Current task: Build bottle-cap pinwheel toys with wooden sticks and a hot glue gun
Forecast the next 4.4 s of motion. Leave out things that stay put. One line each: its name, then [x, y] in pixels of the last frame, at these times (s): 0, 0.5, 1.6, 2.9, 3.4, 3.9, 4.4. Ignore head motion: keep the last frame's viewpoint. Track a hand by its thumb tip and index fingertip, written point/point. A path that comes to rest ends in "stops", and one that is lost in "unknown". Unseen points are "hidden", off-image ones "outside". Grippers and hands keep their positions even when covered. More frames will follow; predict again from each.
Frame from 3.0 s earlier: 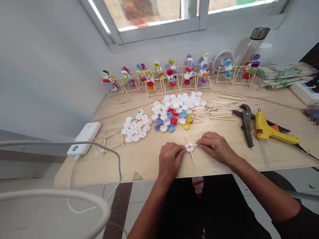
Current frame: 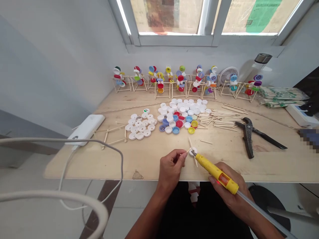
yellow hot glue gun: [217, 175] [216, 176] [214, 178] [226, 163] stops
right hand: [211, 176]/[213, 180] [212, 178]/[213, 181] [213, 178]/[213, 182] [217, 167]/[215, 165] [217, 168]/[214, 167] [217, 168]/[214, 164] [216, 168]/[214, 163]

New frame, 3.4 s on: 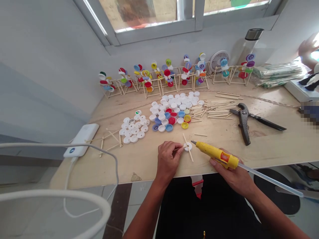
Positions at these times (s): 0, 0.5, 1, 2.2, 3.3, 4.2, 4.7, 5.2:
yellow hot glue gun: [218, 155] [218, 155] [218, 156] [222, 156] [263, 154] [278, 158] [242, 169] [233, 179]
short wooden stick: [200, 135] [200, 135] [200, 135] [200, 135] [200, 135] [195, 151] [191, 163] [191, 159]
left hand: [183, 148]/[183, 150] [183, 148]/[183, 151] [182, 149]/[184, 151] [180, 150]/[183, 150] [180, 144]/[184, 143] [203, 134]/[206, 135] [194, 161]/[192, 152] [192, 165]/[190, 159]
right hand: [211, 160]/[209, 160] [211, 161]/[209, 156] [210, 160]/[209, 155] [214, 159]/[212, 158] [245, 156]/[239, 153] [254, 158]/[244, 156] [227, 172]/[222, 168] [219, 180]/[223, 183]

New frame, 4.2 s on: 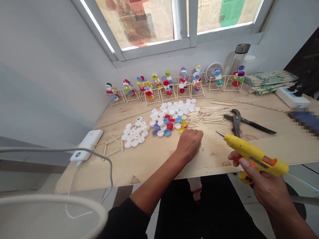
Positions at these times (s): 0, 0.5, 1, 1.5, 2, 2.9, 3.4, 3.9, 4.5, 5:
yellow hot glue gun: [255, 157] [228, 167] [222, 177] [221, 176] [221, 176] [225, 168] [250, 146] [248, 130] [250, 132] [250, 132]
short wooden stick: [189, 154] [184, 165] [184, 161] [185, 163] [185, 163] [184, 165] [186, 168] [191, 172] [186, 166] [188, 165]
left hand: [197, 138]/[201, 139] [186, 162]/[186, 154] [185, 166]/[184, 160] [186, 166]/[185, 161] [186, 166]/[186, 161] [186, 168]/[186, 162] [186, 169]/[187, 164] [191, 173]/[191, 168] [187, 168]/[183, 167] [188, 170]/[185, 172]
right hand: [239, 158]/[232, 157] [216, 172]/[212, 169] [209, 179]/[213, 183] [209, 177]/[219, 184] [209, 177]/[220, 185] [214, 169]/[220, 172] [243, 148]/[244, 138] [254, 131]/[247, 130] [240, 150]/[235, 143] [189, 170]/[188, 170]

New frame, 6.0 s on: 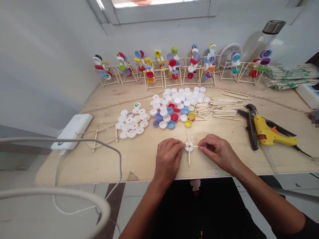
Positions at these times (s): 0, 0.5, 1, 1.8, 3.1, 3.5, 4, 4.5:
left hand: [181, 149]/[187, 147] [180, 149]/[187, 147] [179, 149]/[187, 147] [179, 148]/[188, 148] [196, 167]/[193, 147] [196, 167]/[193, 148] [196, 167]/[193, 148] [188, 162]/[189, 145]
right hand: [200, 146]/[199, 149] [199, 146]/[198, 149] [199, 146]/[197, 149] [200, 146]/[198, 149] [235, 147]/[233, 139] [233, 148]/[230, 140] [232, 144]/[230, 131] [222, 210]/[221, 221]

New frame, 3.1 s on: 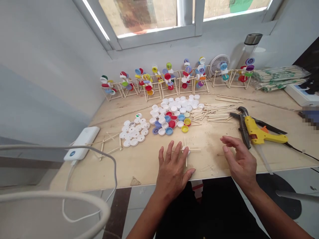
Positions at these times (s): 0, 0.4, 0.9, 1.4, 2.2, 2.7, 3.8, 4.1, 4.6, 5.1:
left hand: [193, 169]/[189, 150] [193, 169]/[189, 150] [193, 169]/[189, 150] [185, 164]/[184, 148] [176, 159]/[178, 161] stops
right hand: [225, 147]/[222, 139] [224, 148]/[221, 140] [221, 144]/[220, 133] [211, 203]/[213, 215] [216, 134]/[214, 136] [200, 124]/[199, 125] [206, 116]/[205, 117] [205, 116]/[205, 118] [203, 117]/[204, 119] [198, 119]/[200, 121]

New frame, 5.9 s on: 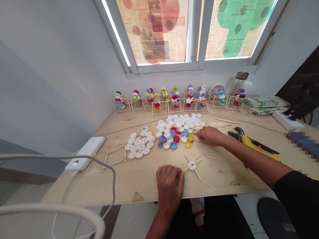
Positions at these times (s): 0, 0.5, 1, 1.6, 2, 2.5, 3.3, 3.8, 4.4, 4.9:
short wooden stick: [198, 160] [198, 162] [196, 166] [197, 166] [199, 166] [203, 167] stops
short wooden stick: [196, 135] [204, 144] [209, 144] [209, 181] [214, 182] [206, 177] [203, 180] [200, 180] [200, 186] [208, 184]
short wooden stick: hidden hidden hidden [212, 185] [217, 186] [208, 179] [206, 181] [205, 180] [197, 188] [204, 185]
left hand: [181, 173]/[182, 176] [179, 173]/[181, 177] [175, 175]/[177, 172] [181, 180]/[182, 170] [181, 166]/[185, 165] [201, 189]/[202, 174] [206, 190]/[209, 180] [203, 185]/[206, 179] [204, 193]/[205, 199] [212, 192]/[215, 197]
right hand: [202, 139]/[202, 141] [208, 145]/[208, 146] [211, 147]/[212, 150] [210, 188]/[211, 192] [214, 188]/[215, 191] [205, 182]/[208, 185] [204, 183]/[203, 186] [206, 182]/[202, 184] [209, 157]/[208, 159] [212, 184]/[209, 195]

